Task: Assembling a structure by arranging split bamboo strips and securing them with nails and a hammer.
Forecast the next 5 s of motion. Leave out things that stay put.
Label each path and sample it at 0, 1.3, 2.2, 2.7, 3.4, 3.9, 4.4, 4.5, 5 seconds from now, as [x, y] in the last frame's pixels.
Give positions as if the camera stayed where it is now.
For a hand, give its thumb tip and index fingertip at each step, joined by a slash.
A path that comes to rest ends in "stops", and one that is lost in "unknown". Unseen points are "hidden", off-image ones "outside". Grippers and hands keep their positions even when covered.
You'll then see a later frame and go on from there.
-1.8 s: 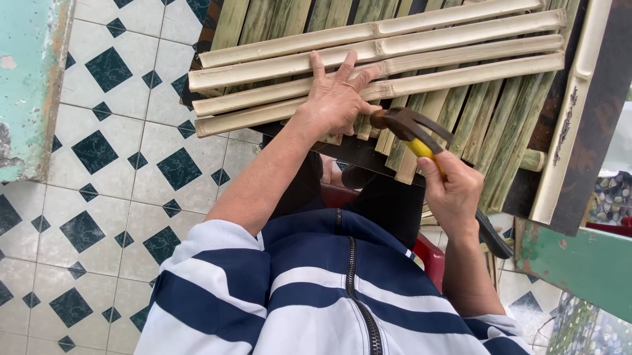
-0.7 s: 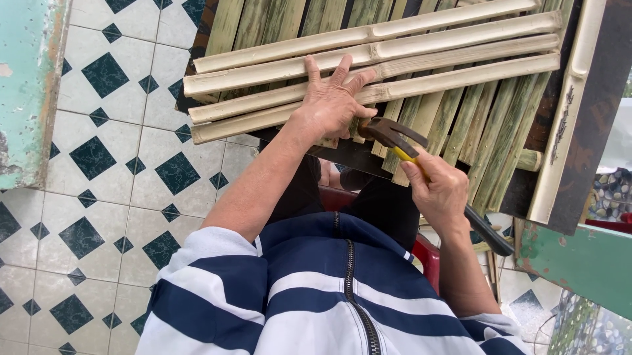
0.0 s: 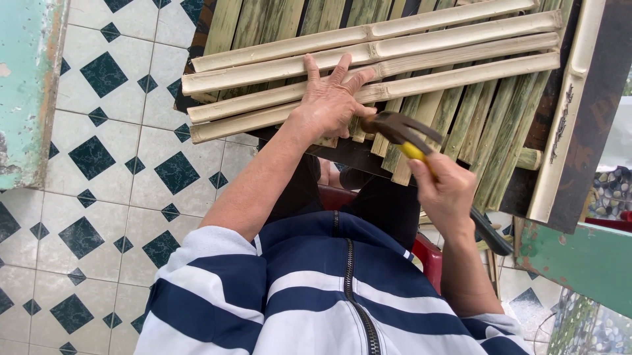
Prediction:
claw hammer with yellow and black handle: [427, 166] [432, 168] [437, 166] [425, 164] [423, 163] [425, 166] [437, 163] [442, 163] [425, 163]
left hand: [339, 138]/[379, 119] [342, 139]/[376, 114] [343, 140]/[364, 123] [345, 138]/[376, 116] [344, 138]/[375, 115] [343, 137]/[375, 113] [343, 140]/[365, 123] [344, 139]/[362, 124] [341, 136]/[375, 116]
right hand: [413, 160]/[414, 163] [419, 159]/[421, 160] [425, 159]/[430, 146] [411, 155]/[414, 153] [407, 154]/[420, 172] [407, 156]/[420, 174] [423, 156]/[429, 146] [427, 156]/[434, 143] [408, 153]/[418, 168]

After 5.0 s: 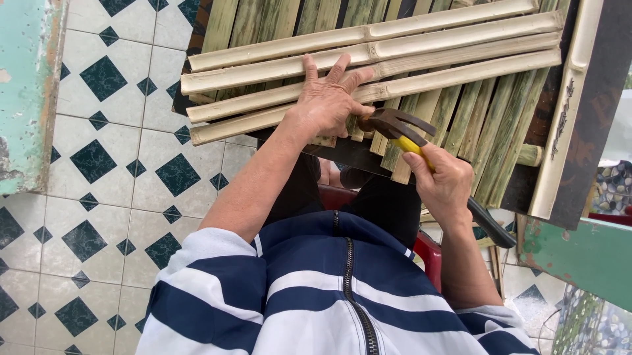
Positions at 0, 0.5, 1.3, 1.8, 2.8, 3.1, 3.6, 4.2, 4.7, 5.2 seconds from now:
claw hammer with yellow and black handle: [425, 161] [424, 161] [423, 161] [446, 160] [473, 162] [467, 164] stops
wide split bamboo holding nails: [571, 91] [571, 91] [571, 91] [571, 91] [571, 91] [571, 91] [572, 75] [593, 43] outside [339, 16]
left hand: [340, 135]/[374, 115] [340, 133]/[374, 116] [341, 134]/[374, 113] [343, 140]/[368, 116] [353, 137]/[379, 115] [357, 138]/[381, 116] [350, 138]/[376, 113] [365, 62]/[393, 16] [338, 9]/outside [326, 14]/outside
right hand: [407, 151]/[417, 166] [407, 151]/[422, 172] [403, 151]/[420, 171] [431, 155]/[438, 144] [457, 148]/[475, 141] [563, 158]/[591, 151] [544, 170]/[562, 164] [599, 147]/[630, 124] [499, 63]/[498, 23] [467, 10]/outside

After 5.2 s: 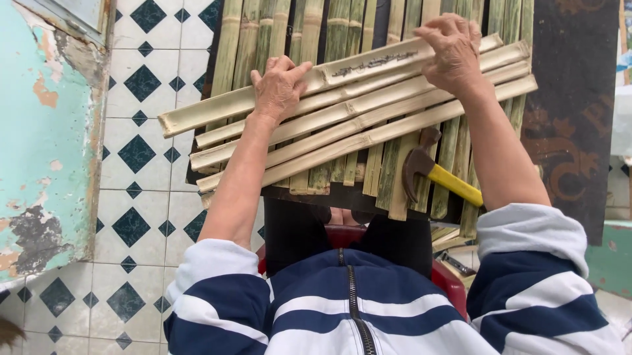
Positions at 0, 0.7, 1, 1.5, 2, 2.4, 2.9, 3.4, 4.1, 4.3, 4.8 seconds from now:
claw hammer with yellow and black handle: [466, 191] [482, 200] [574, 177] [531, 188] [500, 192] stops
wide split bamboo holding nails: [321, 78] [323, 76] [322, 81] [328, 98] [327, 106] [325, 107] [324, 106] [324, 110] stops
left hand: [303, 85]/[310, 65] [332, 86]/[331, 69] [332, 91]/[328, 72] [332, 109]/[327, 87] [334, 120]/[324, 93] [337, 118]/[331, 95] [333, 134]/[334, 114] [335, 115]/[335, 108] stops
right hand: [428, 60]/[415, 32] [472, 186]/[480, 179] [569, 172]/[577, 172] [520, 183]/[533, 175] [462, 197]/[466, 181] [440, 146]/[442, 136] [386, 118]/[386, 118] [351, 86]/[351, 92] [377, 116]/[379, 125] [367, 108]/[373, 119] [351, 94]/[356, 98]

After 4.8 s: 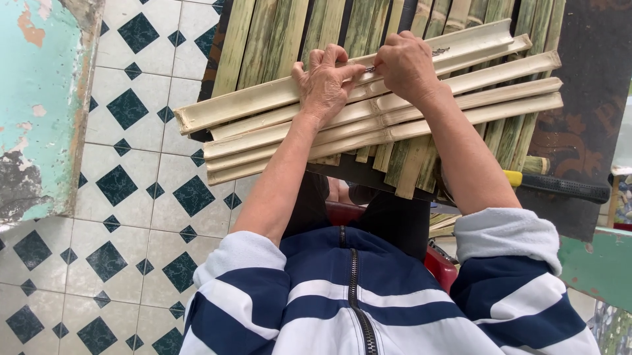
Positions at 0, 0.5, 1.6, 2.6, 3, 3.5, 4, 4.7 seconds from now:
wide split bamboo holding nails: [348, 75] [345, 67] [343, 54] stops
pale split bamboo strip: [370, 90] [370, 88] [370, 70] stops
left hand: [363, 77]/[364, 74] [353, 76]/[359, 50] [315, 160]/[326, 157] [294, 170]/[292, 154] [294, 177]/[292, 153] [297, 185]/[298, 154] [298, 184]/[297, 151] [295, 177]/[296, 153]
right hand: [375, 63]/[379, 68] [410, 84]/[417, 73] [401, 107]/[407, 101] [375, 192]/[374, 195] [354, 207]/[355, 182] [351, 164]/[350, 146] [348, 154]/[351, 149] [347, 176]/[351, 153]

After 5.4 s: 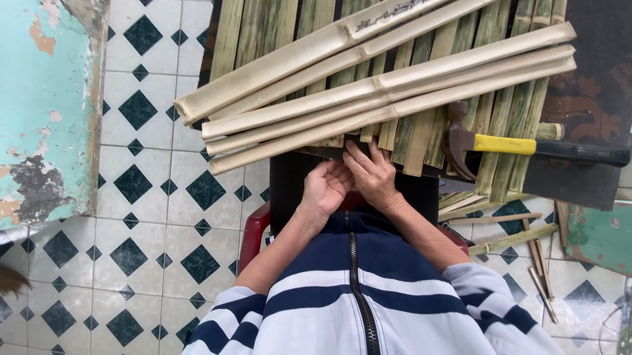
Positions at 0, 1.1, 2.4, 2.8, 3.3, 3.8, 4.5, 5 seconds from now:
wide split bamboo holding nails: [331, 37] [339, 41] [348, 51] [346, 50] [346, 36] [326, 12] [363, 40] [361, 57]
pale split bamboo strip: [359, 53] [362, 56] [370, 64] [370, 64] [369, 62] [361, 27] [362, 9] [362, 9]
left hand: [333, 161]/[340, 158] [344, 60]/[339, 24] [350, 61]/[353, 51] [346, 61]/[351, 29] [343, 40]/[354, 12] [333, 15]/outside [358, 51]/[371, 24] [363, 56]/[374, 36]
right hand: [351, 162]/[344, 154] [405, 92]/[401, 67] [405, 43]/[409, 43] [406, 35]/[414, 42] [393, 55]/[395, 49] [382, 22]/[404, 18] [543, 10]/[536, 26] [525, 2]/outside

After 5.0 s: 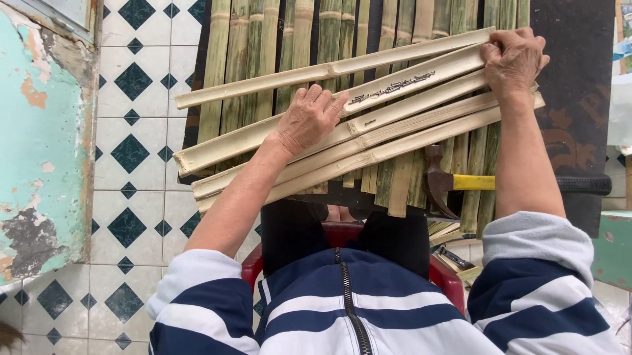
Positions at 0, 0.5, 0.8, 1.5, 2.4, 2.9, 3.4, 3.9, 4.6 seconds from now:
pale split bamboo strip: [334, 69] [337, 75] [342, 86] [336, 87] stops
left hand: [338, 108]/[346, 92] [328, 102]/[321, 73] [331, 115]/[334, 93] [339, 113]/[339, 87] [340, 113]/[339, 89] [340, 113]/[339, 90] [341, 106]/[346, 87] [359, 90]/[360, 91] [365, 119]/[365, 107]
right hand: [487, 47]/[487, 39] [481, 47]/[482, 37] [483, 48]/[482, 41] [376, 95]/[381, 93] [375, 85]/[382, 92] [384, 77]/[386, 85] [388, 80]/[387, 88] [380, 87]/[381, 90] [411, 113]/[409, 115]

